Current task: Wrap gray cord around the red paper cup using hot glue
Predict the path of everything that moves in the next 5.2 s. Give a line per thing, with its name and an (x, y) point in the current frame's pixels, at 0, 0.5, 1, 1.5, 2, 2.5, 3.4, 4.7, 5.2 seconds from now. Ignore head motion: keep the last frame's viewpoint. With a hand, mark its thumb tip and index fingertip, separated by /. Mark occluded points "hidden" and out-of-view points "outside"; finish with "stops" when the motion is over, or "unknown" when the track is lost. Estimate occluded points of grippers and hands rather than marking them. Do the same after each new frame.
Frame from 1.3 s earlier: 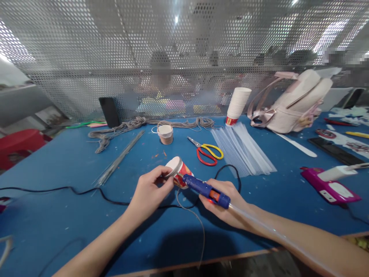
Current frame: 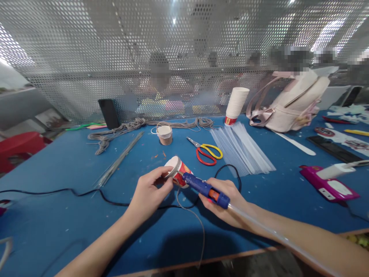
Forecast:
red paper cup: (179, 172) (178, 171) (179, 173) (177, 172) (178, 172) (178, 172) (165, 161) (173, 173) (175, 177)
blue hot glue gun: (206, 190) (208, 187) (209, 183) (208, 189) (210, 184) (213, 181) (213, 171) (225, 170) (225, 170)
gray cord: (198, 217) (198, 218) (198, 218) (197, 218) (197, 217) (197, 218) (180, 212) (199, 208) (200, 209)
left hand: (172, 178)/(178, 174) (172, 178)/(177, 174) (170, 178)/(177, 175) (168, 178)/(175, 175) (168, 178)/(175, 175) (168, 178)/(174, 174) (154, 167)/(158, 161) (168, 175)/(173, 169) (169, 177)/(174, 172)
right hand: (202, 197)/(205, 198) (203, 193)/(206, 195) (203, 189)/(211, 195) (201, 195)/(210, 198) (202, 191)/(211, 196) (207, 186)/(211, 190) (226, 172)/(213, 168) (175, 169)/(172, 175) (178, 168)/(177, 173)

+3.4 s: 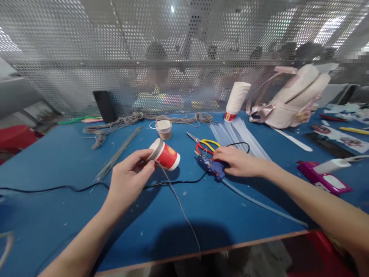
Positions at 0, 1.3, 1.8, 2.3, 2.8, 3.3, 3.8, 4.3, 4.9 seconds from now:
red paper cup: (165, 155) (174, 167) (176, 172) (176, 173) (176, 174) (177, 175) (176, 175) (175, 171) (174, 170)
blue hot glue gun: (213, 166) (227, 164) stops
gray cord: (181, 206) (200, 201) (201, 202) (201, 202) (202, 201) (202, 201) (202, 203) (198, 206) (197, 207)
left hand: (155, 162)/(158, 155) (168, 169)/(173, 163) (170, 172)/(175, 167) (169, 171)/(173, 169) (168, 171)/(172, 169) (169, 172)/(171, 172) (167, 173)/(168, 176) (167, 173)/(173, 175) (173, 171)/(173, 174)
right hand: (226, 166)/(213, 164) (176, 163)/(173, 170) (179, 162)/(178, 168) (179, 163)/(179, 169) (181, 162)/(180, 167) (181, 163)/(181, 167) (182, 166)/(181, 168) (181, 168)/(186, 172) (175, 169)/(177, 175)

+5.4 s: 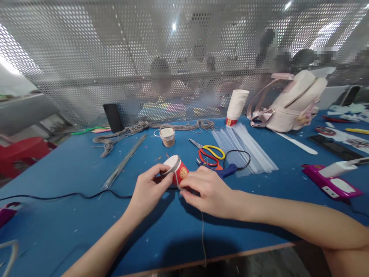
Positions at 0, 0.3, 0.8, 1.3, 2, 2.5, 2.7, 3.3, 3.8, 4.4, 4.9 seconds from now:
blue hot glue gun: (221, 171) (221, 171) (214, 175) (210, 173) (214, 176) (209, 183) (209, 185) (206, 192) (208, 190) (209, 189) (211, 188)
gray cord: (203, 222) (186, 210) (189, 218) stops
right hand: (182, 191)/(181, 193) (191, 238)/(202, 227) (232, 178)/(217, 170) (228, 177)/(213, 170) (208, 187)/(211, 191) (204, 193)/(214, 197) (203, 193)/(216, 199) (203, 200)/(209, 202) (204, 200)/(209, 202) (205, 196)/(213, 200) (206, 193)/(217, 199)

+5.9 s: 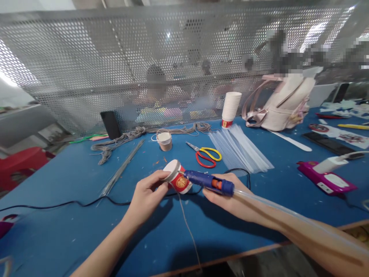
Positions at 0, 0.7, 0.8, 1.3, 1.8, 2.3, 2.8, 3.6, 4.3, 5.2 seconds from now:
red paper cup: (178, 177) (178, 178) (178, 179) (177, 180) (172, 169) (174, 166) (174, 172) (183, 189) (182, 193) (181, 193)
blue hot glue gun: (209, 182) (210, 184) (211, 180) (213, 179) (211, 182) (230, 178) stops
gray cord: (186, 222) (186, 223) (186, 223) (186, 223) (185, 218) (185, 219) (203, 218) stops
left hand: (168, 182)/(176, 180) (167, 183)/(175, 181) (167, 183)/(175, 182) (165, 182)/(172, 180) (163, 175)/(168, 168) (169, 177)/(170, 169) (170, 179)/(173, 172) (175, 184)/(179, 179) (174, 184)/(175, 187) (173, 184)/(175, 186)
right hand: (204, 192)/(216, 196) (205, 192)/(218, 197) (206, 189)/(218, 194) (209, 187)/(220, 192) (223, 184)/(215, 180) (188, 195)/(184, 189) (180, 180)/(177, 181) (181, 175)/(180, 179) (180, 178)/(180, 181) (181, 180)/(182, 182)

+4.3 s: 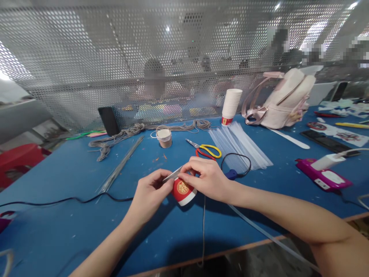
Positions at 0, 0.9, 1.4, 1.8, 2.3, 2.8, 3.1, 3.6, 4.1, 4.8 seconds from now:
red paper cup: (183, 189) (181, 189) (182, 185) (178, 175) (177, 175) (175, 169) (175, 170) (176, 177) (179, 180) (173, 170)
gray cord: (204, 212) (205, 212) (204, 212) (205, 214) (204, 216) (200, 223) (200, 223) (199, 215) (198, 214) (185, 220)
left hand: (174, 180)/(176, 183) (174, 181)/(175, 182) (174, 183)/(176, 184) (176, 181)/(178, 181) (172, 177)/(174, 178) (172, 177)/(173, 179) (172, 177)/(173, 180) (171, 178)/(174, 181) (171, 181)/(177, 182) (163, 174)/(164, 180)
right hand: (181, 174)/(181, 177) (182, 176)/(183, 178) (184, 177)/(176, 173) (184, 177)/(178, 175) (184, 180)/(178, 174) (183, 188)/(178, 191) (183, 191)/(178, 193) (187, 175)/(179, 179) (184, 170)/(181, 168) (205, 261)/(213, 248)

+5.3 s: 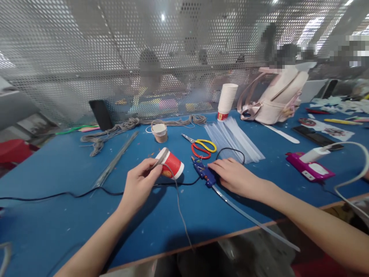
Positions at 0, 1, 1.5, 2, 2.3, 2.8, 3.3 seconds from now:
blue hot glue gun: (206, 173) (202, 177) (201, 179) (200, 180) (200, 181) (201, 178) (204, 176)
left hand: (161, 166)/(164, 168) (164, 170)/(168, 170) (167, 171)/(171, 173) (167, 172)/(171, 174) (168, 172)/(172, 173) (167, 172)/(172, 174) (165, 174)/(172, 175)
right hand: (223, 177)/(207, 169) (198, 185)/(198, 185) (196, 186)/(201, 189) (194, 187)/(201, 189) (193, 187)/(202, 190) (195, 185)/(202, 188) (197, 183)/(204, 187)

